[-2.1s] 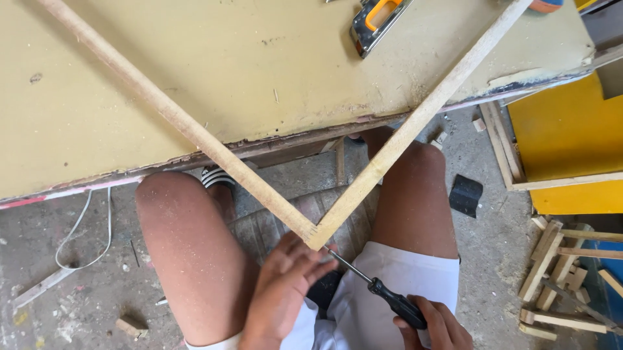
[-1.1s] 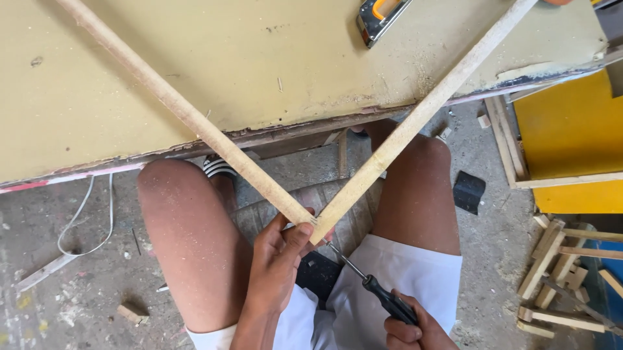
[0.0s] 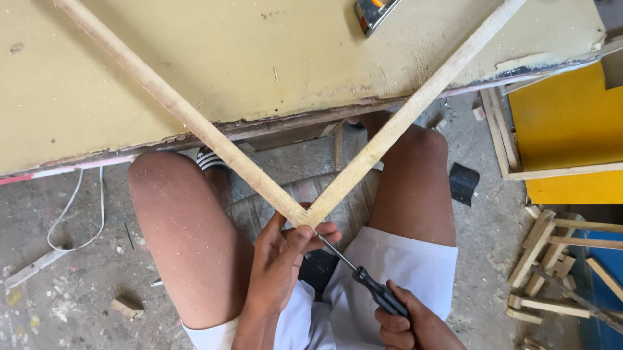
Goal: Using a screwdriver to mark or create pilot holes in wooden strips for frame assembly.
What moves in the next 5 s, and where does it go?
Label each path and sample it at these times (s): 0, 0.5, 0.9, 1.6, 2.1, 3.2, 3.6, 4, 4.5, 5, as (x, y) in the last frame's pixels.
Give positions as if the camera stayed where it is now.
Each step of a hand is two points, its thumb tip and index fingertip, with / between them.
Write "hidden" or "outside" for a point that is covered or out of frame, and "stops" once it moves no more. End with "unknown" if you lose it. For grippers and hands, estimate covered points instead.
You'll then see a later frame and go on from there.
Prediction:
black-handled screwdriver: (362, 276) (361, 271) (357, 284) (363, 277) (362, 274) (354, 281) (353, 279) (351, 274) stops
V-shaped joined wooden strips: (307, 220) (303, 220) (304, 223) (304, 222) (302, 223) (298, 228) (299, 223) (296, 221) stops
left hand: (308, 230)/(314, 211) (303, 227)/(312, 212) (305, 230)/(314, 212) (304, 229)/(312, 214) (307, 230)/(312, 215) (300, 231)/(307, 218) (300, 230)/(308, 214) (294, 231)/(306, 225) stops
right hand: (389, 286)/(402, 327) (380, 306)/(397, 289) (378, 315)/(378, 314) (384, 310)/(393, 299) (389, 305)/(399, 303) (372, 312)/(384, 296) (374, 312)/(381, 292) (387, 289)/(371, 303) (376, 297)/(377, 308) (389, 287)/(376, 292)

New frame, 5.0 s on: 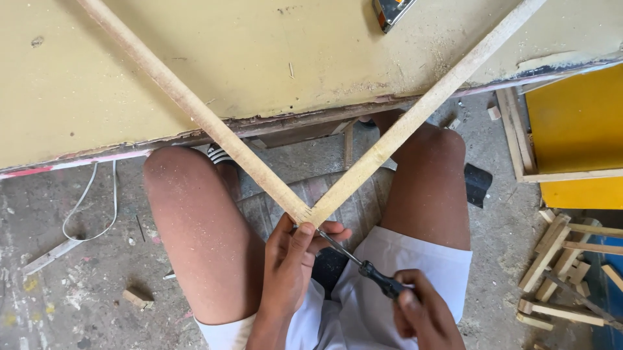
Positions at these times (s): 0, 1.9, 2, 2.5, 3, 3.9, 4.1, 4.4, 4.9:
black-handled screwdriver: (367, 269) (348, 279) (342, 285) (367, 268) (361, 269) (362, 270) (361, 274) (355, 273) (357, 268)
left hand: (307, 225)/(320, 222) (311, 223)/(316, 232) (310, 222)/(317, 231) (305, 222)/(316, 227) (306, 224)/(312, 233) (307, 223)/(311, 240) (310, 223)/(311, 239) stops
right hand: (403, 286)/(389, 290) (373, 284)/(372, 316) (376, 284)/(366, 314) (382, 294)/(398, 280) (380, 300)/(390, 295) (379, 305)/(396, 295) (378, 304)/(387, 305) (380, 277)/(389, 315) (374, 300)/(390, 284)

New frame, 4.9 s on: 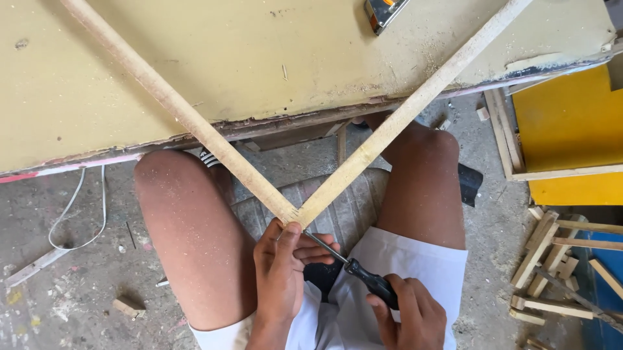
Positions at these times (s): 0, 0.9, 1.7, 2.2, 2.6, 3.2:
black-handled screwdriver: (352, 267) (350, 269) (346, 274) (342, 271) (342, 267) (336, 272)
left hand: (295, 223)/(304, 235) (296, 225)/(305, 237) (297, 223)/(313, 222) (293, 226)/(305, 223) (290, 224)/(310, 216) (237, 154)/(258, 175)
right hand: (370, 299)/(386, 282) (366, 301)/(383, 286) (369, 284)/(359, 303) (361, 289)/(361, 300) (365, 289)/(364, 290) (350, 291)/(354, 294)

